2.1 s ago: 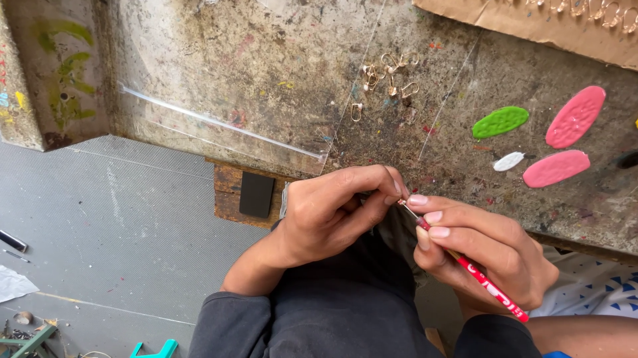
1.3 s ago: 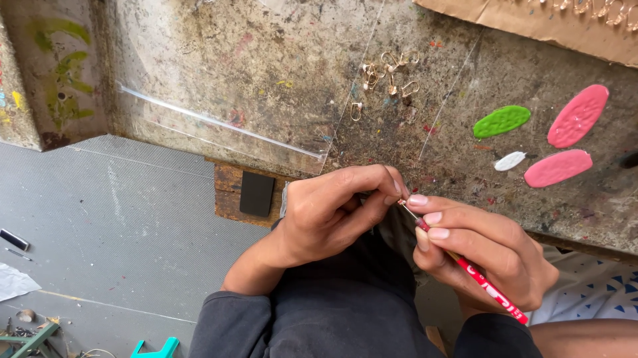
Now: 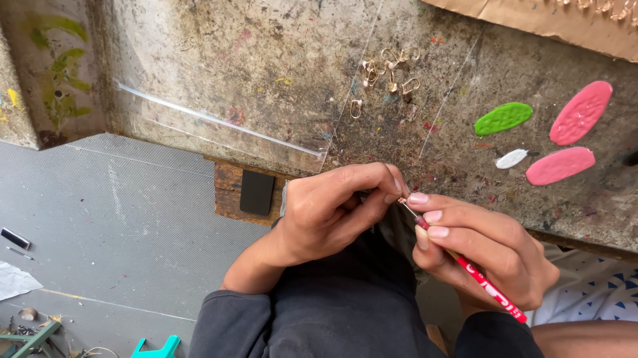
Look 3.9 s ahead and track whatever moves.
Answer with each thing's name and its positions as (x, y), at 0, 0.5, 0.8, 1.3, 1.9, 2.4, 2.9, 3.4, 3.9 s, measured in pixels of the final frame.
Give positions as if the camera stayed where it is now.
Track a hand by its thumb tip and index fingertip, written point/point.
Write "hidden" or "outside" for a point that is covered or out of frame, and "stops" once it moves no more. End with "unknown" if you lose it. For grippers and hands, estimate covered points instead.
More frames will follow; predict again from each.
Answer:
red fine-tipped paintbrush: (465, 263) (465, 263) (463, 264) (465, 263) (464, 263) (465, 264) (463, 263) (465, 263) (496, 276)
right hand: (417, 238)/(438, 233) (417, 238)/(438, 233) (418, 239)/(435, 232) (419, 241)/(440, 233) (419, 241)/(438, 232) (418, 239)/(442, 233) (417, 241)/(434, 231) (419, 240)/(440, 233) (457, 238)/(488, 249)

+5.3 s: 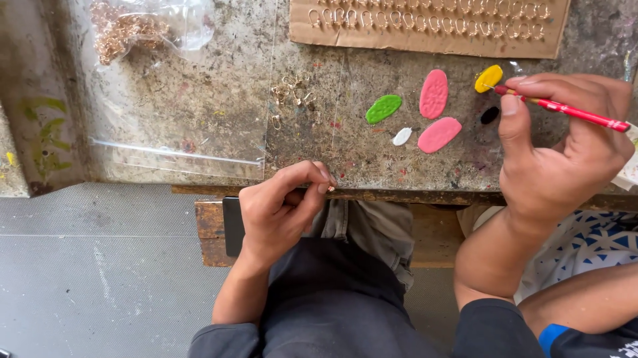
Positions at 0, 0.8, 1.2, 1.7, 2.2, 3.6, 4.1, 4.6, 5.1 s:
red fine-tipped paintbrush: (558, 106) (395, 203) (393, 203) (391, 203) (391, 202) (622, 212) (589, 190) (577, 203) (562, 199)
small gold earring: (331, 188) (333, 187) (334, 187) (333, 187) (333, 188) (338, 192) (336, 195) (341, 73) outside
left hand: (321, 179)/(321, 182) (322, 183)/(324, 176) (321, 184)/(323, 177) (322, 183)/(322, 175) (321, 183)/(321, 176) (330, 185)/(332, 193) (322, 196)/(324, 198) (338, 157)/(352, 157) outside
right hand: (512, 86)/(522, 87) (350, 183)/(364, 193) (349, 180)/(360, 194) (348, 181)/(358, 192) (347, 184)/(357, 192) (621, 191)/(620, 188) (610, 200)/(604, 184) (590, 207)/(588, 194) (562, 203)/(571, 193)

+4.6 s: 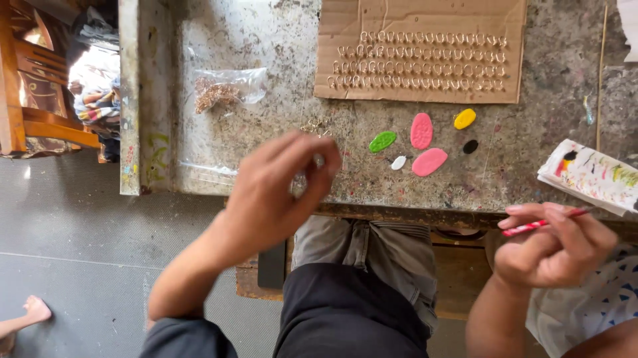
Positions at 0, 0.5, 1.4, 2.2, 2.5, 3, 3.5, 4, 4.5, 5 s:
red fine-tipped paintbrush: (548, 221) (543, 221) (546, 221) (545, 225) (544, 229) (568, 235) (569, 227) (549, 244) (484, 203) (472, 164)
small gold earring: (345, 119) (350, 34) (359, 37) stops
small gold earring: hidden hidden hidden hidden hidden hidden (366, 222) (356, 209) stops
left hand: (329, 164)/(337, 164) (339, 20)/(351, 25) (340, 30)/(350, 32) (312, 73)/(343, 57) (291, 142)/(314, 129) (341, 189)/(343, 188) (361, 220)/(358, 223) (353, 209)/(352, 208) stops
right hand: (563, 226)/(552, 211) (546, 226)/(547, 214) (549, 228)/(552, 214) (547, 212)/(556, 220) (541, 218)/(553, 217) (561, 218)/(567, 223) (571, 205)/(567, 225) (542, 231)/(551, 226) (462, 188)/(476, 188) (449, 146)/(460, 151)

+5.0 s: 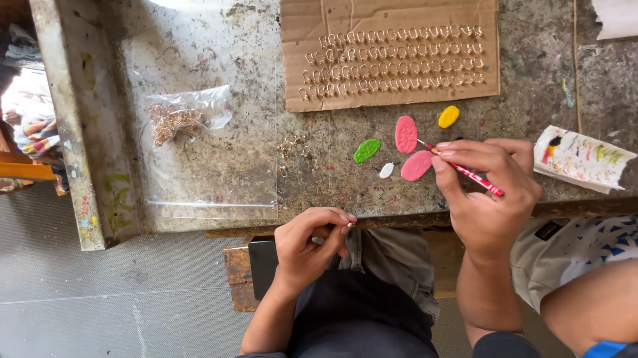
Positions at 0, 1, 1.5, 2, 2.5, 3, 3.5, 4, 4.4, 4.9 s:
red fine-tipped paintbrush: (461, 168) (458, 170) (487, 199) (396, 232) stops
small gold earring: (350, 225) (347, 217) stops
right hand: (435, 151)/(447, 156) (435, 151)/(446, 158) (449, 185)/(467, 187) (360, 221)/(366, 222) stops

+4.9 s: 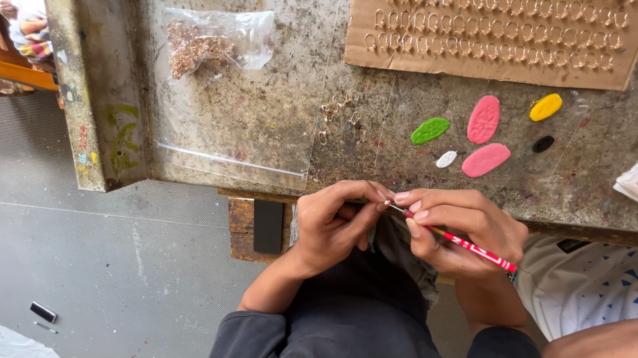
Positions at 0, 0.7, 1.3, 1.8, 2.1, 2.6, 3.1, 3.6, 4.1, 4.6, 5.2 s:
red fine-tipped paintbrush: (452, 238) (454, 236) (453, 237) (453, 237) (453, 237) (455, 238) (437, 237) (432, 263) outside outside (619, 247)
small gold earring: (387, 202) (387, 202) (387, 203) (387, 202) (387, 203) (387, 210) (394, 228) (390, 250) (397, 234) (387, 228) (387, 223)
left hand: (380, 204)/(378, 202) (381, 203)/(379, 202) (380, 203)/(378, 202) (381, 203)/(379, 202) (380, 203)/(378, 203) (384, 211)/(379, 207) (389, 228)/(387, 224) (387, 244)/(382, 224) (390, 227)/(385, 234) (383, 218)/(377, 225) (383, 214)/(380, 218)
right hand: (411, 215)/(418, 218) (412, 213)/(419, 216) (412, 215)/(419, 218) (412, 214)/(418, 216) (413, 214)/(419, 216) (420, 207)/(417, 207) (412, 204)/(401, 218) (407, 247)/(395, 243) outside outside (596, 206)/(612, 206)

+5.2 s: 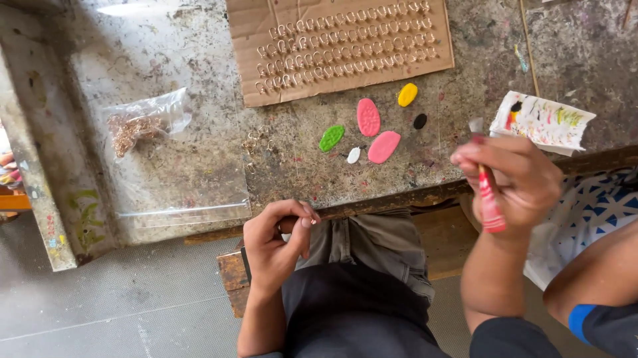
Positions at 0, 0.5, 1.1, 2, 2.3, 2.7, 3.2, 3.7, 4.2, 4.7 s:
red fine-tipped paintbrush: (485, 181) (472, 126) (464, 125) (360, 224) (357, 225) (356, 224) (355, 224) stops
left hand: (308, 215)/(306, 218) (305, 208)/(305, 210) (306, 207)/(306, 206) (305, 210)/(306, 210) stops
right hand: (459, 156)/(467, 152) (441, 117)/(448, 120) (435, 116)/(442, 119) (326, 220)/(330, 218) (325, 221)/(328, 218) (324, 221)/(327, 217) (323, 222)/(327, 217) stops

